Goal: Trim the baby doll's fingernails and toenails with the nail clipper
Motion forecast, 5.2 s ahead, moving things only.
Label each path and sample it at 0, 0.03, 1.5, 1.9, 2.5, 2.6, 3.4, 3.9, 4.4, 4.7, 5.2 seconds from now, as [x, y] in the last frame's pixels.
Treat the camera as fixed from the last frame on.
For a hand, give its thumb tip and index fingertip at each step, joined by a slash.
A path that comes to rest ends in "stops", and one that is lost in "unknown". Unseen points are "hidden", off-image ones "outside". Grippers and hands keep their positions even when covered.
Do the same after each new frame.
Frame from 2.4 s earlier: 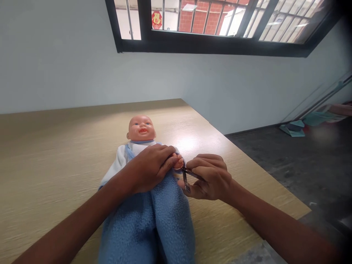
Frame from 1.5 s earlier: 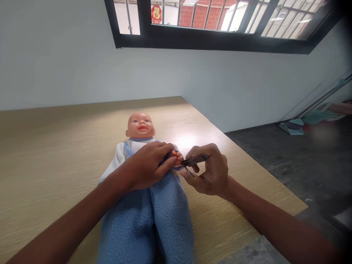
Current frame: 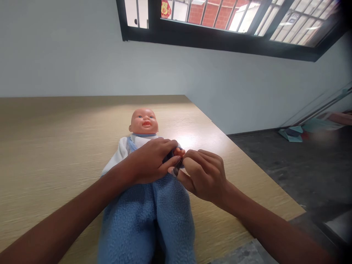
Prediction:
metal nail clipper: [178, 168] [177, 168] [187, 168] [183, 167] [184, 162] [185, 161] [196, 152] [192, 156] [190, 156] [191, 153] [191, 149]
right hand: [174, 165]/[183, 167] [174, 164]/[184, 167] [179, 174]/[191, 167] [178, 171]/[186, 170] [180, 164]/[184, 160] [179, 163]/[183, 158] [186, 159]/[196, 147] [181, 162]/[190, 152] [181, 161]/[187, 154] [182, 159]/[189, 152] [183, 157]/[186, 143]

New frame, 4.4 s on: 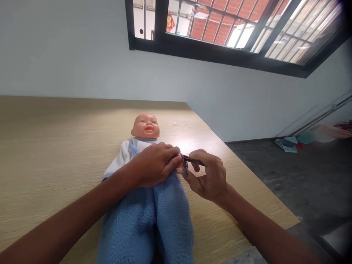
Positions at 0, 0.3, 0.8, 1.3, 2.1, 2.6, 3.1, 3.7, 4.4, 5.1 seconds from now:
metal nail clipper: [191, 162] [191, 159] [192, 155] [191, 150] [189, 152] [189, 151] [188, 152] [194, 150] [188, 158] [173, 187]
left hand: [183, 157]/[177, 163] [183, 158]/[179, 163] [183, 161]/[178, 163] [182, 161]/[175, 165] [181, 163]/[175, 165] [181, 162]/[175, 166] [182, 163]/[176, 165] [171, 143]/[174, 144] [168, 147]/[167, 149] outside/[142, 228]
right hand: [182, 166]/[188, 160] [183, 164]/[190, 158] [184, 162]/[188, 149] [188, 160]/[188, 137] [189, 157]/[187, 145] [187, 157]/[184, 140] [185, 159]/[186, 140] [191, 157]/[194, 137] [184, 167]/[187, 145] [177, 209]/[172, 177]

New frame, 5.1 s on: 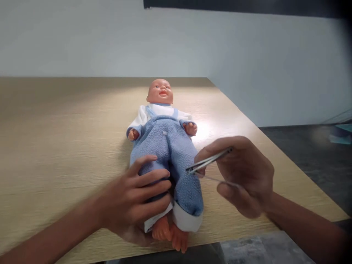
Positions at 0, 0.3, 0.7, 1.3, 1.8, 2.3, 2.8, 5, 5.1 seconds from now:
metal nail clipper: [208, 164] [178, 227] [187, 246] [188, 243] [187, 245] [181, 249] [181, 251] [178, 252] [178, 252]
left hand: [162, 228]/[168, 198] [161, 207]/[167, 197] [163, 208]/[169, 197] [165, 214]/[172, 199] [166, 218]/[171, 199] [166, 221]/[172, 200] [167, 227]/[171, 200] [167, 252]/[171, 197] [167, 253]/[171, 197]
right hand: [212, 186]/[209, 153] [187, 254]/[184, 230] [190, 236]/[183, 228] [189, 240]/[170, 228] [189, 236]/[178, 232] [174, 262]/[165, 238] [200, 243]/[175, 234] [194, 249]/[180, 236] [194, 247]/[182, 238]

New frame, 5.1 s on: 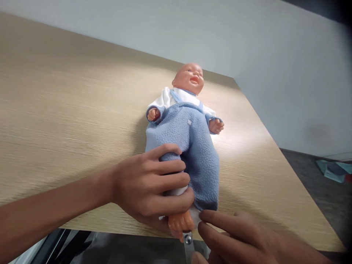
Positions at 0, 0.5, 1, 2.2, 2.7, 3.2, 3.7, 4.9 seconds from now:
metal nail clipper: [189, 247] [187, 248] [184, 248] [182, 249] [181, 249] [181, 250] [177, 248] [174, 249]
left hand: [184, 247]/[191, 192] [183, 249]/[190, 192] [184, 221]/[190, 192] stops
right hand: [206, 246]/[195, 235] [202, 246]/[190, 237] [200, 248]/[195, 231] [197, 246]/[190, 236] [196, 246]/[187, 233] [195, 246]/[188, 229] [192, 240]/[186, 229] [189, 245]/[186, 233]

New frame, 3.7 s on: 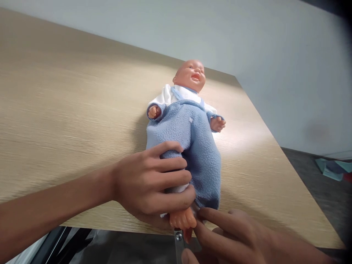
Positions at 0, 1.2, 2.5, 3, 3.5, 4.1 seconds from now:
metal nail clipper: [179, 246] [176, 246] [174, 245] [171, 248] [213, 250] [215, 247]
left hand: [186, 221]/[190, 192] [185, 219]/[190, 191] [186, 212]/[189, 189] [183, 214]/[188, 189] [180, 234]/[188, 194] [181, 223]/[170, 203]

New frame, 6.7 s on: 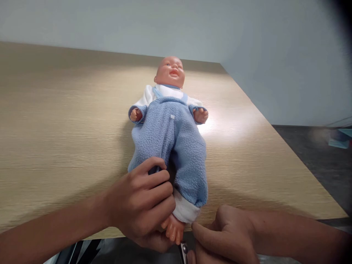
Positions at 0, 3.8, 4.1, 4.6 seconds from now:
metal nail clipper: [184, 253] [178, 249] [175, 251] [174, 250]
left hand: [179, 234]/[164, 204] [173, 219]/[160, 207] [170, 213]/[160, 207] [175, 229]/[161, 206]
right hand: outside/[182, 248] [190, 252]/[179, 247] [188, 244]/[182, 242] [186, 248]/[177, 249]

